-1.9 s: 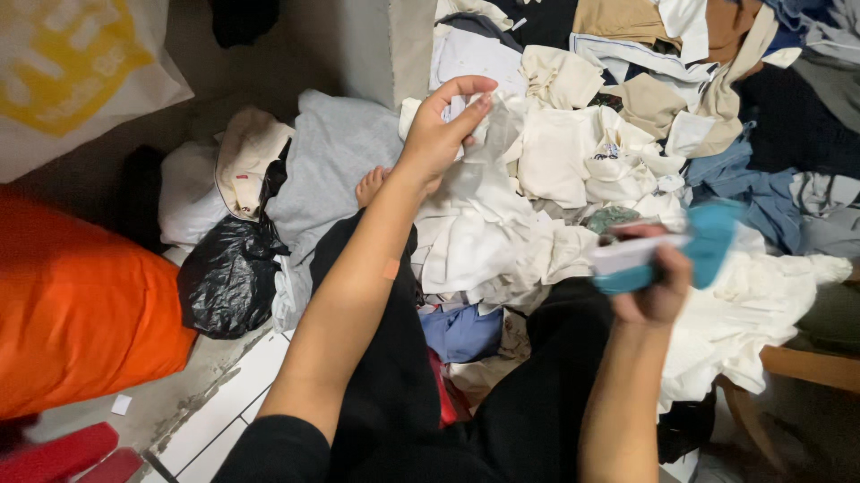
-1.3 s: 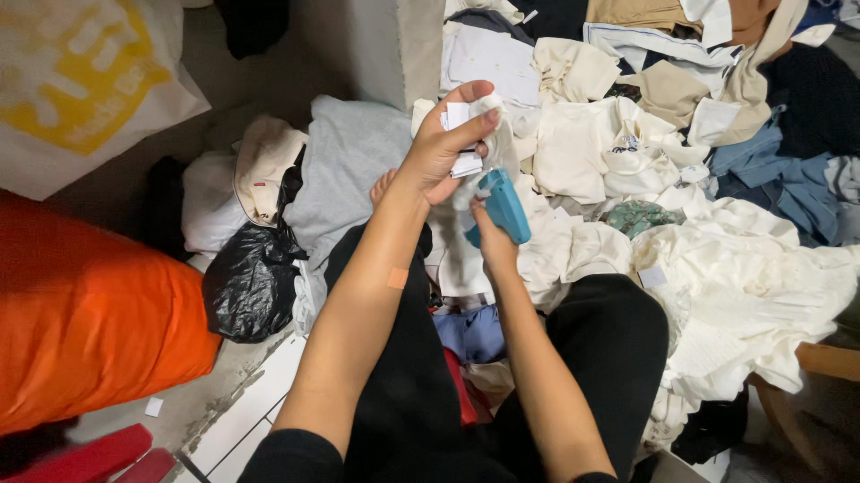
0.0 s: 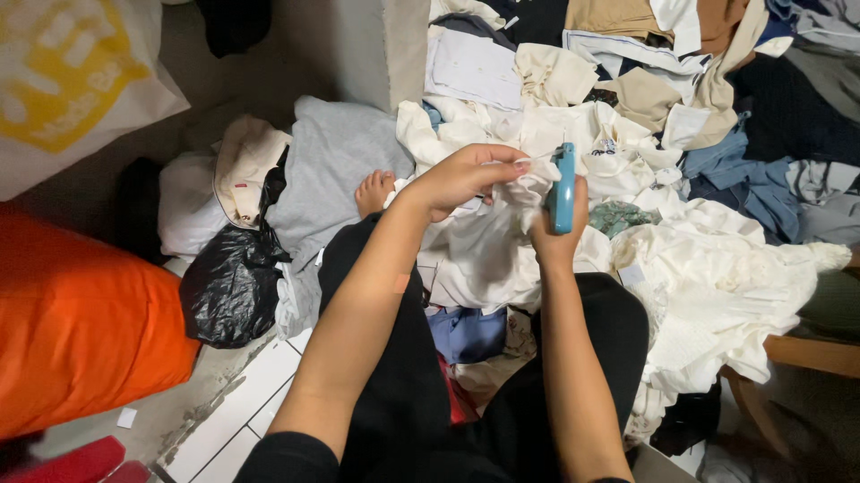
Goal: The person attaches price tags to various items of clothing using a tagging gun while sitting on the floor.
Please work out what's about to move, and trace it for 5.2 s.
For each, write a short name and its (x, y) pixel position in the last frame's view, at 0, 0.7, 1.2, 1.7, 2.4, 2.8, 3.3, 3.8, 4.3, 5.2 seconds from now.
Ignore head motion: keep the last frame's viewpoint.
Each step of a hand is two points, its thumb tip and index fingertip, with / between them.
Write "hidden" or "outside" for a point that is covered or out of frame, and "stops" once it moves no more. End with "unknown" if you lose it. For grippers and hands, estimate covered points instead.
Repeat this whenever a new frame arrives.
blue tagging gun: (563, 190) (587, 214) (637, 208) outside (583, 363) (620, 466) (612, 344) (549, 389) (549, 393) (542, 407)
stack of white price tags: hidden (420, 151) (428, 125) hidden hidden (328, 434) (366, 313) (405, 312) (479, 338) (429, 310)
white garment with gathered waistband: (490, 235) (483, 204) (510, 209) (638, 116) (449, 263) (441, 318) (435, 294) (443, 283) (443, 283) (451, 289)
left hand: (524, 165)/(535, 164) (422, 91)/(425, 102) (441, 133)/(461, 138) outside (365, 358)/(388, 354) (363, 443)/(390, 406) (380, 276)/(384, 252) (419, 312)/(410, 250) (497, 340)/(505, 330) (447, 306)/(447, 299)
right hand: (528, 189)/(553, 182) (574, 236)/(582, 225) (602, 224)/(619, 209) outside (559, 362)/(576, 336) (580, 464)/(569, 447) (570, 348)/(576, 326) (512, 410)/(499, 379) (505, 406)/(489, 369) (491, 401)/(483, 382)

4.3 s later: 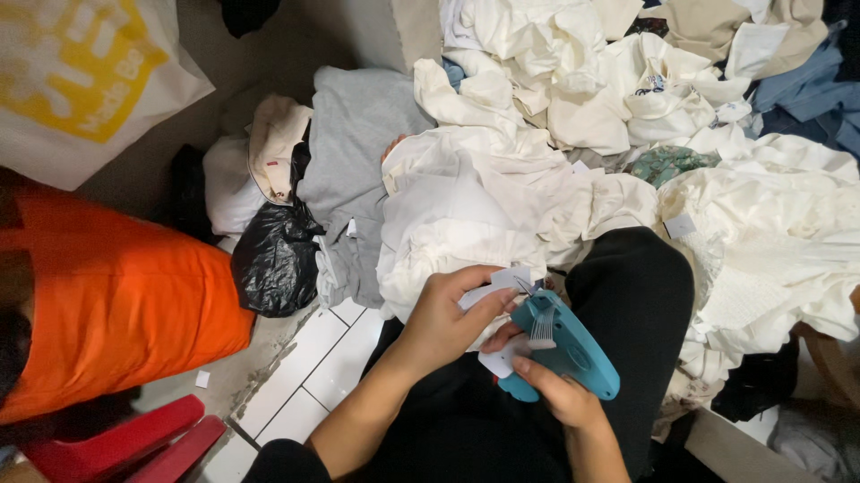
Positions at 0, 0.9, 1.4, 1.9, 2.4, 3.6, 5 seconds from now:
blue tagging gun: (567, 346) (566, 363) (513, 344) (510, 340) (513, 344) (633, 270) (610, 221)
stack of white price tags: (489, 291) (441, 267) (443, 275) (441, 277) (439, 278) hidden (554, 127)
white garment with gathered waistband: (450, 235) (459, 243) (457, 238) (455, 235) (456, 235) (453, 211) (500, 192)
left hand: (508, 292)/(517, 283) (459, 262)/(458, 255) (462, 267)/(463, 268) (465, 269)/(464, 268) (462, 268)/(462, 266) (601, 241)/(623, 227) (586, 99)/(584, 87)
right hand: (519, 359)/(505, 323) (511, 357)/(505, 339) (506, 331)/(504, 306) (503, 327)/(504, 304) (491, 329)/(505, 307) (585, 268)/(574, 276) (594, 209)/(579, 210)

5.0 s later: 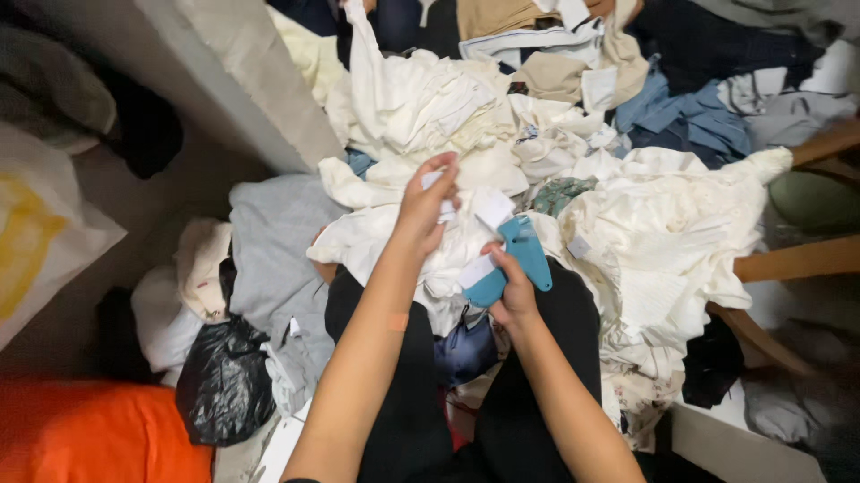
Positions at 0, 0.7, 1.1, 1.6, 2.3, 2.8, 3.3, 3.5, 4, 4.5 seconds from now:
blue tagging gun: (519, 258) (595, 246) (641, 239) (406, 266) (469, 235) (551, 215) (660, 230) (577, 223) (492, 240) (571, 227)
stack of white price tags: (439, 195) (411, 163) (398, 175) (357, 149) (334, 185) hidden hidden hidden (387, 237) (350, 234)
white garment with gathered waistband: (423, 255) (569, 241) (664, 232) stops
off-white garment with black string: (454, 249) (454, 249) (454, 249) (453, 236) (375, 242) (436, 217) (444, 240) (435, 240) (418, 226) (426, 252)
left hand: (456, 167)/(453, 158) (407, 129)/(408, 121) (392, 128)/(395, 123) (355, 120)/(363, 116) (342, 193)/(352, 159) (386, 240)/(391, 212) (338, 183)/(347, 167) (372, 191)/(389, 189) (410, 191)/(429, 189) (366, 246)/(354, 217)

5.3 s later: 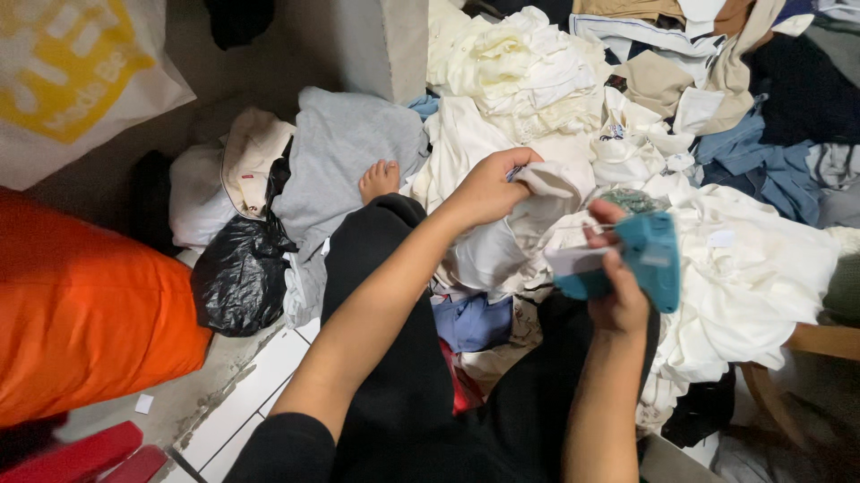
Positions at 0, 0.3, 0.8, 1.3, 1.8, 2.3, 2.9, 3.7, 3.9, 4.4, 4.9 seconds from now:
blue tagging gun: (642, 259) (561, 246) (549, 248) (534, 239) (553, 235) (525, 259) (569, 241) (528, 228) (563, 239) (535, 246) (494, 266)
stack of white price tags: (516, 173) (496, 169) (464, 162) (470, 172) (473, 172) (439, 142) (476, 181) (495, 191) (456, 170) (457, 229) (458, 271)
off-white garment with black string: (524, 228) (516, 206) (491, 177) (496, 166) (496, 173) (489, 167) (504, 186) (526, 172) (503, 182) (481, 209) (492, 202)
left hand: (531, 188)/(546, 175) (527, 165)/(542, 151) (477, 118)/(482, 103) (481, 127)/(486, 113) (489, 123)/(492, 110) (436, 97)/(432, 93) (492, 132)/(500, 126) (520, 148)/(529, 138) (474, 127)/(480, 115) (435, 209)/(423, 187) (481, 262)/(475, 229)
right hand: (602, 242)/(604, 200) (516, 244)/(538, 217) (511, 260)/(510, 248) (512, 247)/(500, 242) (517, 225)/(525, 221) (498, 240)/(505, 229) (536, 219)/(551, 219) (501, 216)/(522, 214) (543, 216)/(559, 214) (502, 251)/(524, 233) (461, 283)/(484, 250)

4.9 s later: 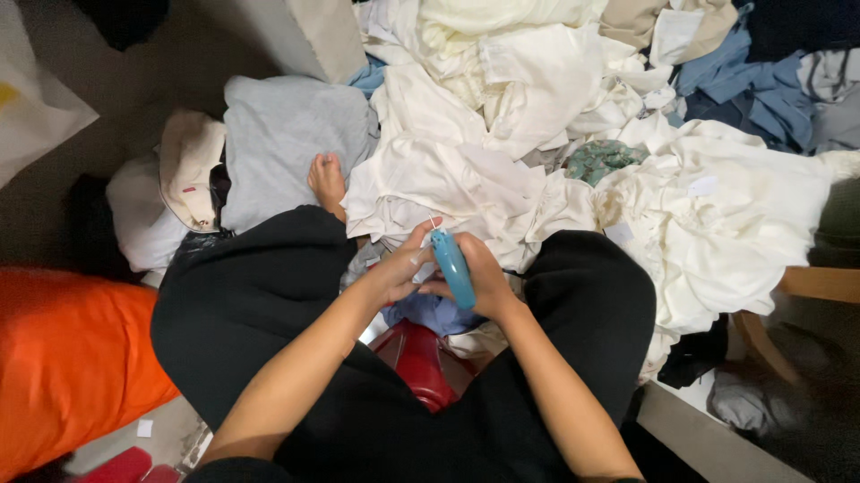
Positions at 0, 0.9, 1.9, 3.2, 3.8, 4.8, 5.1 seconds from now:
blue tagging gun: (453, 268) (456, 300) (494, 262) (548, 266) (548, 272) (502, 260) (552, 246)
stack of white price tags: (422, 270) hidden (424, 224) (386, 207) (407, 212) (417, 164) (424, 135)
left hand: (444, 258)/(436, 220) (444, 257)/(453, 243) (441, 224)/(431, 203) (403, 203)/(398, 177) (403, 212)/(414, 201) (423, 202)/(416, 205) (455, 141)/(456, 145)
right hand: (420, 292)/(440, 252) (427, 303)/(446, 272) (425, 265)/(449, 259) (504, 261)/(505, 251) (511, 262)/(513, 255) (467, 261)/(464, 254) (505, 239)/(506, 228)

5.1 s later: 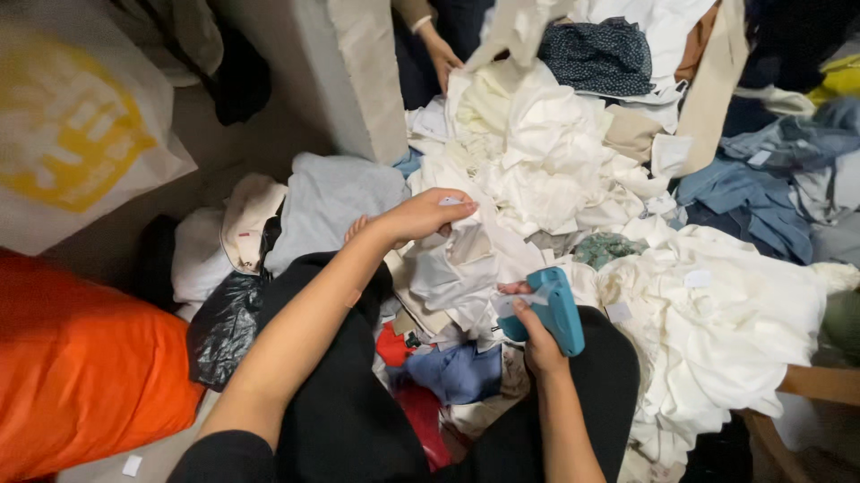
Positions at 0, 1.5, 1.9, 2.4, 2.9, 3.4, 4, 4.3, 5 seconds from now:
blue tagging gun: (554, 310) (559, 284) (560, 281) (533, 282) (554, 279) (562, 280) (536, 283) (520, 282) (526, 279)
stack of white price tags: (450, 204) (488, 214) (496, 231) (487, 243) (487, 232) (496, 236) (472, 224) (465, 230) (480, 229)
off-white garment with black string: (470, 262) (509, 221) (503, 246) (488, 253) (479, 265) (480, 266) (472, 245) (464, 246) (460, 258)
left hand: (475, 210)/(475, 216) (519, 226)/(525, 219) (522, 236)/(514, 245) (502, 254)/(494, 252) (497, 246)/(504, 225) (519, 240)/(520, 243) (490, 219)/(490, 222) (484, 223)/(479, 228) (494, 228)/(496, 231)
right hand: (511, 299)/(513, 291) (521, 274)/(517, 268) (516, 247)/(539, 243) (516, 250)/(525, 246) (527, 254)/(535, 253) (530, 249)/(538, 255) (484, 273)/(495, 270) (471, 277)/(487, 273) (496, 284)/(491, 281)

